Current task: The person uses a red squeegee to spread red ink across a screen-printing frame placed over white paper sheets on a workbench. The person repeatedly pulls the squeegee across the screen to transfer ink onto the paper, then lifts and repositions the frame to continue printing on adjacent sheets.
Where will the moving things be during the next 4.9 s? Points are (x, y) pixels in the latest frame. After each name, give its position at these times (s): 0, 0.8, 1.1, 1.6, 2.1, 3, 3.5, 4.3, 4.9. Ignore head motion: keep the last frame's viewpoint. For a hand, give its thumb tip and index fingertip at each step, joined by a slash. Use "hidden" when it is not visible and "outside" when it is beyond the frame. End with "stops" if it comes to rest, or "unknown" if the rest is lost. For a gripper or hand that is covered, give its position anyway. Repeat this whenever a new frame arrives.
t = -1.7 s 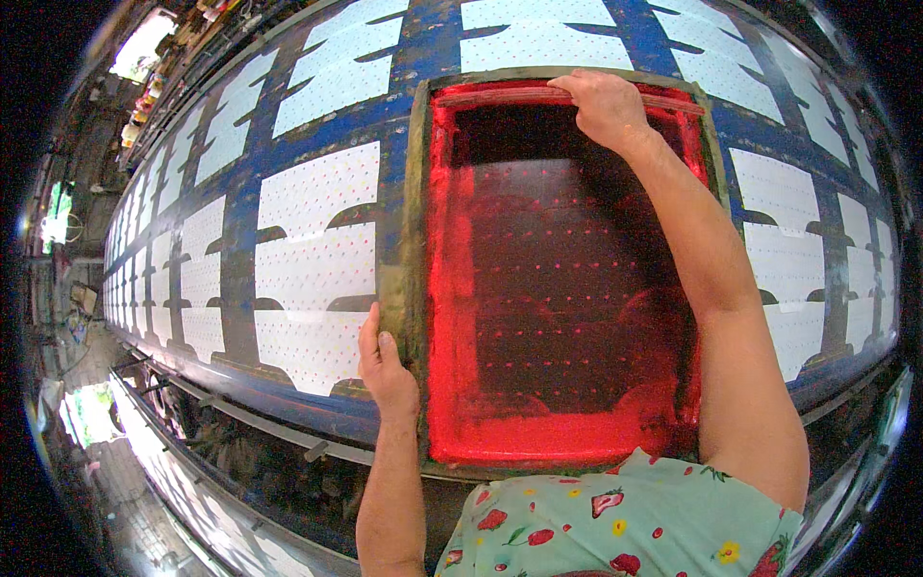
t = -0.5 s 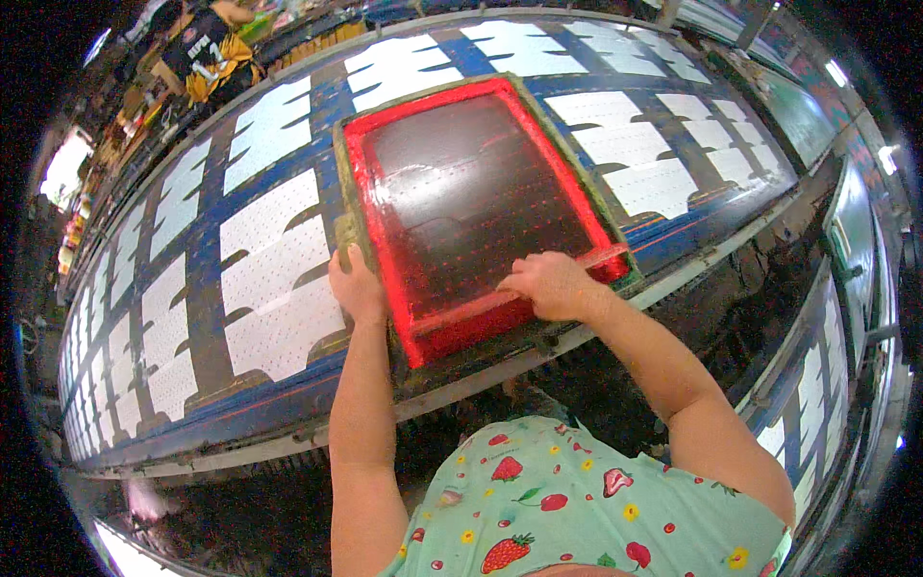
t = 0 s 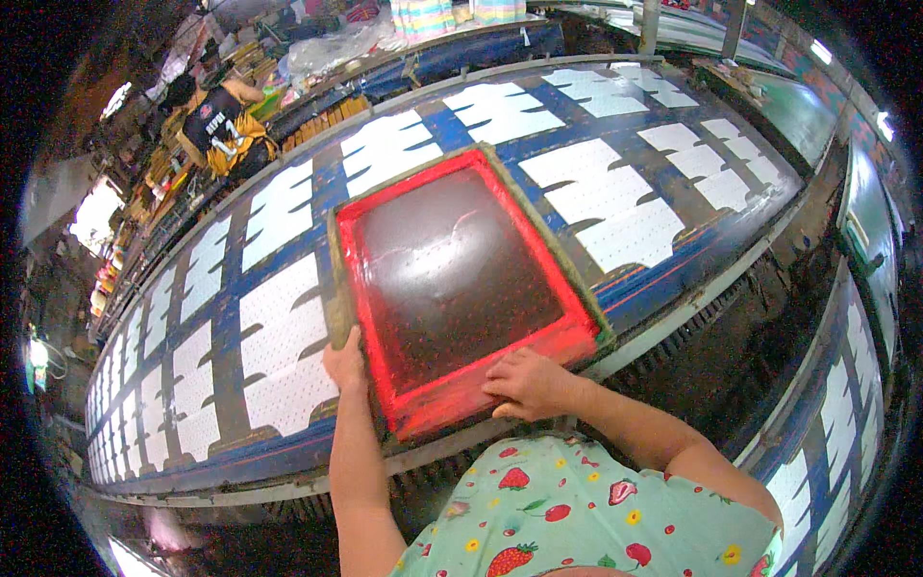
screen-printing frame with red ink: (459, 283) (455, 276) (455, 275) (506, 244) (599, 205) (605, 212) (614, 207) (610, 215) (601, 213)
red squeegee: (498, 382) (497, 393) (502, 391) (550, 348) (645, 301) (667, 283) (667, 275) (604, 199) (553, 137)
left hand: (355, 327)/(349, 334) (348, 339)/(343, 344) (348, 339)/(346, 343) (380, 302)/(373, 308) (506, 257)/(493, 261) (534, 249)/(520, 257) (529, 248)/(506, 241) (533, 252)/(514, 245) (533, 265)/(515, 258)
right hand: (501, 413)/(491, 388) (571, 306)/(568, 288) (572, 298)/(568, 285) (612, 254)/(608, 248) (676, 229)/(674, 225) (686, 291)/(668, 278) (678, 280)/(661, 277) (606, 203)/(594, 198) (560, 138)/(546, 136)

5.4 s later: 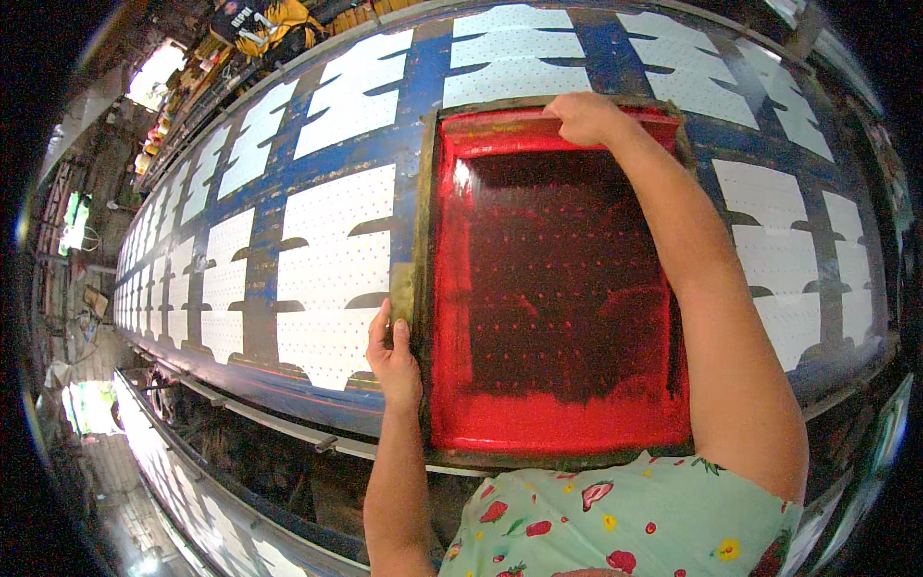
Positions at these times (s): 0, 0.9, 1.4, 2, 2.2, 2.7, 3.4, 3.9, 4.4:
screen-printing frame with red ink: (557, 277) (568, 287) (556, 278) (552, 259) (552, 253) (557, 255) (558, 256) (562, 263) (594, 292)
red squeegee: (560, 130) (579, 412) (541, 542) (545, 386) (541, 383) (534, 385) (541, 388) (545, 395) (565, 428)
left hand: (400, 321)/(390, 300) (408, 290)/(399, 270) (389, 292)/(405, 287) (375, 288)/(378, 283) (375, 284)/(378, 282) (365, 284)/(381, 288) (373, 286)/(388, 282) (411, 297)/(400, 292) (406, 293)/(400, 288)
right hand: (567, 129)/(551, 124) (592, 419)/(570, 401) (601, 565)/(609, 513) unknown

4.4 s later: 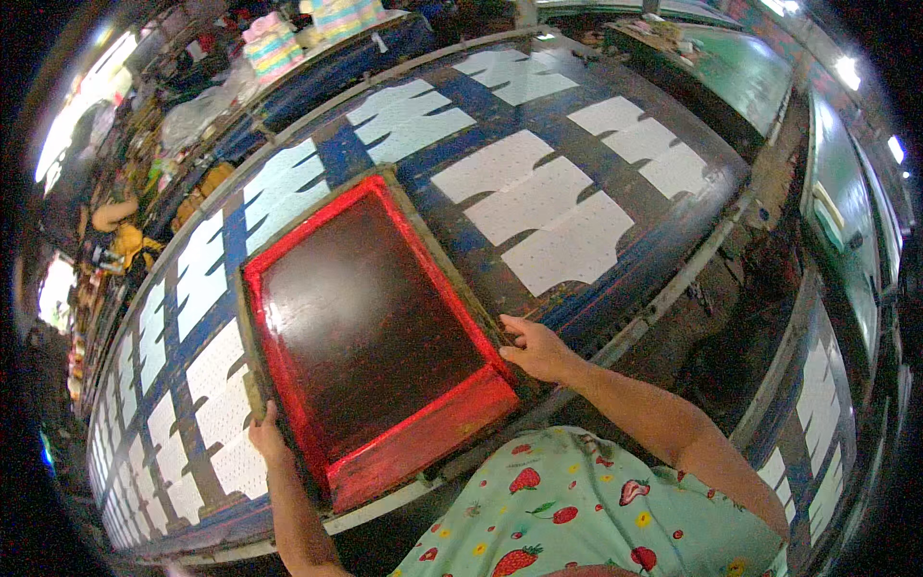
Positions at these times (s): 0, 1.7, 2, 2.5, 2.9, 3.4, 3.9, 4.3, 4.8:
screen-printing frame with red ink: (375, 332) (542, 224) (540, 215) (540, 218) (540, 219) (538, 219) (533, 217) (534, 220) (538, 223)
red squeegee: (424, 443) (634, 293) (615, 286) (621, 291) (602, 277) (511, 176) (471, 137) (474, 140) (548, 217)
left hand: (270, 400)/(269, 400) (462, 281)/(448, 284) (465, 277)/(444, 294) (453, 277)/(431, 275) (446, 284)/(431, 278) (446, 294)/(432, 287) (447, 305)/(433, 298) (444, 302)/(432, 296) (438, 292)/(424, 288)
right hand: (500, 353)/(503, 320) (658, 286)/(644, 267) (642, 284)/(621, 278) (638, 286)/(614, 284) (611, 274)/(588, 267) (514, 179)/(495, 176) (476, 135)/(456, 135) (477, 139)/(464, 141) (555, 214)/(541, 218)

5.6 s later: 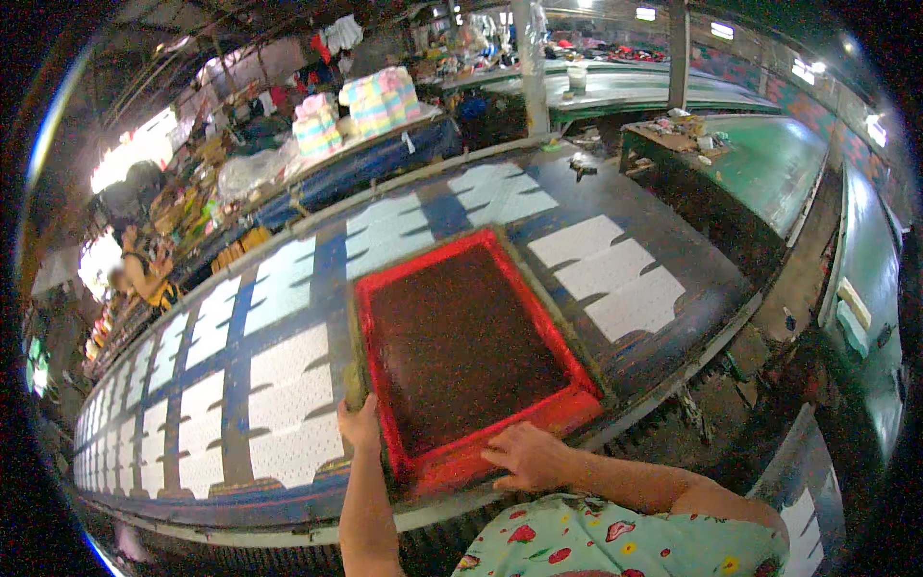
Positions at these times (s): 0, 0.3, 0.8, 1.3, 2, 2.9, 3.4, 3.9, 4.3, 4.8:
screen-printing frame with red ink: (464, 353) (459, 352) (469, 348) (471, 341) (562, 283) (609, 275) stops
red squeegee: (502, 447) (514, 442) (503, 452) (509, 448) (617, 371) (660, 354) (668, 346) (671, 337) (670, 336) (597, 257)
left hand: (372, 395)/(357, 393) (364, 400)/(355, 401) (360, 406)/(355, 408) (360, 403)/(357, 405) (484, 334)/(470, 340) (551, 318)/(534, 326) (555, 317)/(532, 328) (546, 316)/(526, 312) (542, 321)/(527, 313) (541, 330)/(524, 323)
right hand: (500, 487)/(488, 455) (559, 414)/(552, 386) (573, 370)/(573, 351) (573, 360)/(570, 347) (663, 288)/(656, 281) (695, 287)/(690, 277) (696, 341)/(683, 336) (683, 330)/(668, 326) (683, 331)/(663, 327) (605, 257)/(588, 253)

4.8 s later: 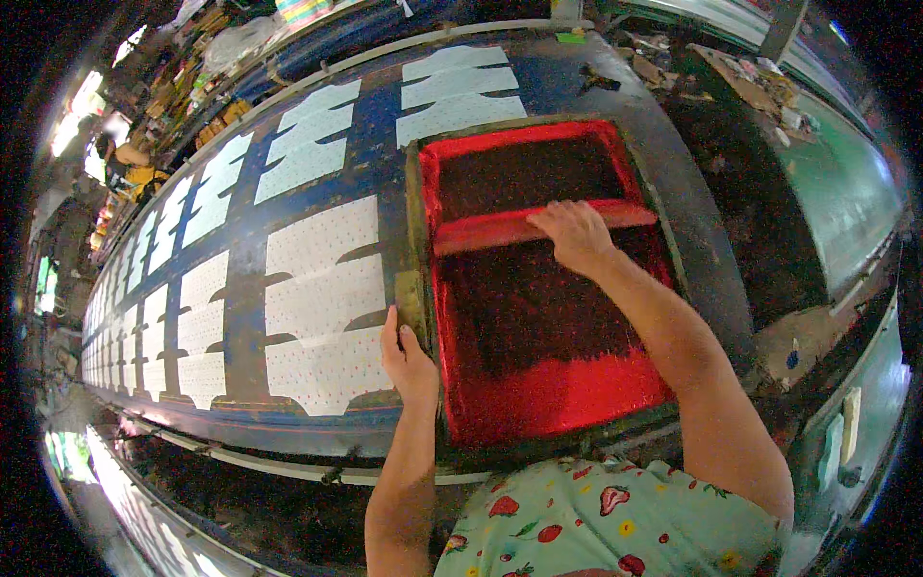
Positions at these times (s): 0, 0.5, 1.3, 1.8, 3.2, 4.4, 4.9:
screen-printing frame with red ink: (545, 274) (542, 269) (545, 279) (545, 276) (221, 450) outside outside
red squeegee: (545, 228) (523, 142) (559, 300) (577, 415) (376, 488) outside outside
left hand: (405, 328)/(392, 308) (394, 338)/(390, 326) (402, 308)/(404, 321) (441, 304)/(414, 310) (218, 530)/(220, 531) outside outside
right hand: (557, 233)/(534, 218) (527, 142)/(513, 133) (578, 302)/(558, 295) (584, 434)/(575, 404) (377, 284)/(364, 249) outside outside

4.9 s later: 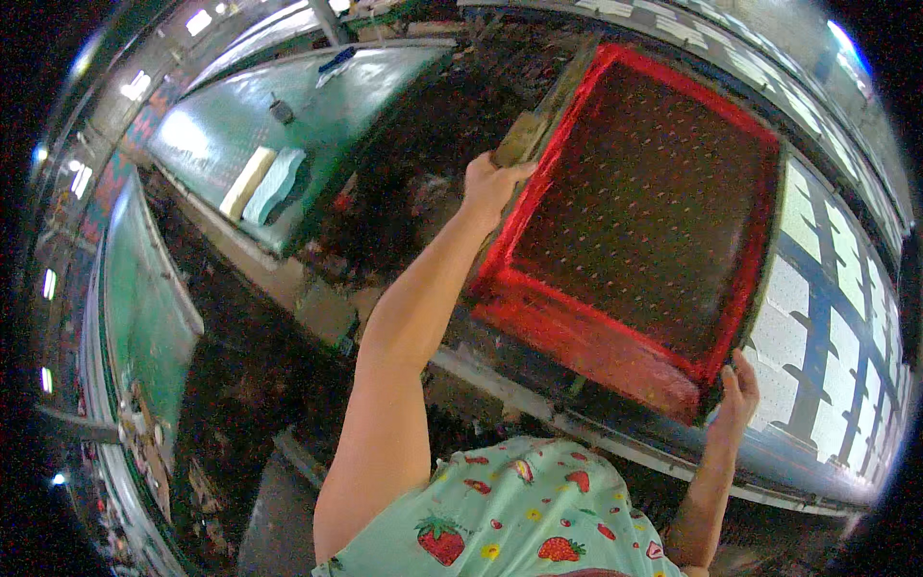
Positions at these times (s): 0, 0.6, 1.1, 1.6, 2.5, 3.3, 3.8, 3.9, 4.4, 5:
screen-printing frame with red ink: (649, 224) (614, 252) (613, 258) (607, 267) (607, 249) (614, 263) (618, 265) (616, 263) (618, 269) (612, 269)
red squeegee: (588, 346) (563, 372) (564, 375) (572, 378) (579, 364) (618, 275) (656, 169) (656, 164) (655, 173) (606, 333)
left hand: (535, 169)/(525, 155) (514, 219)/(505, 207) (513, 223)/(504, 212) (505, 223)/(490, 221) (508, 216)/(501, 200) (486, 218)/(491, 208) (474, 221)/(479, 226) (472, 220)/(478, 231) (476, 215)/(477, 239) (508, 216)/(495, 222)
right hand: (729, 370)/(737, 353) (692, 383)/(701, 372) (689, 391)/(699, 374) (620, 408)/(619, 382) (601, 380)/(597, 362) (631, 288)/(621, 266) (661, 175)/(653, 166) (668, 170)/(656, 157) (668, 178)/(660, 169) (620, 345)/(611, 325)

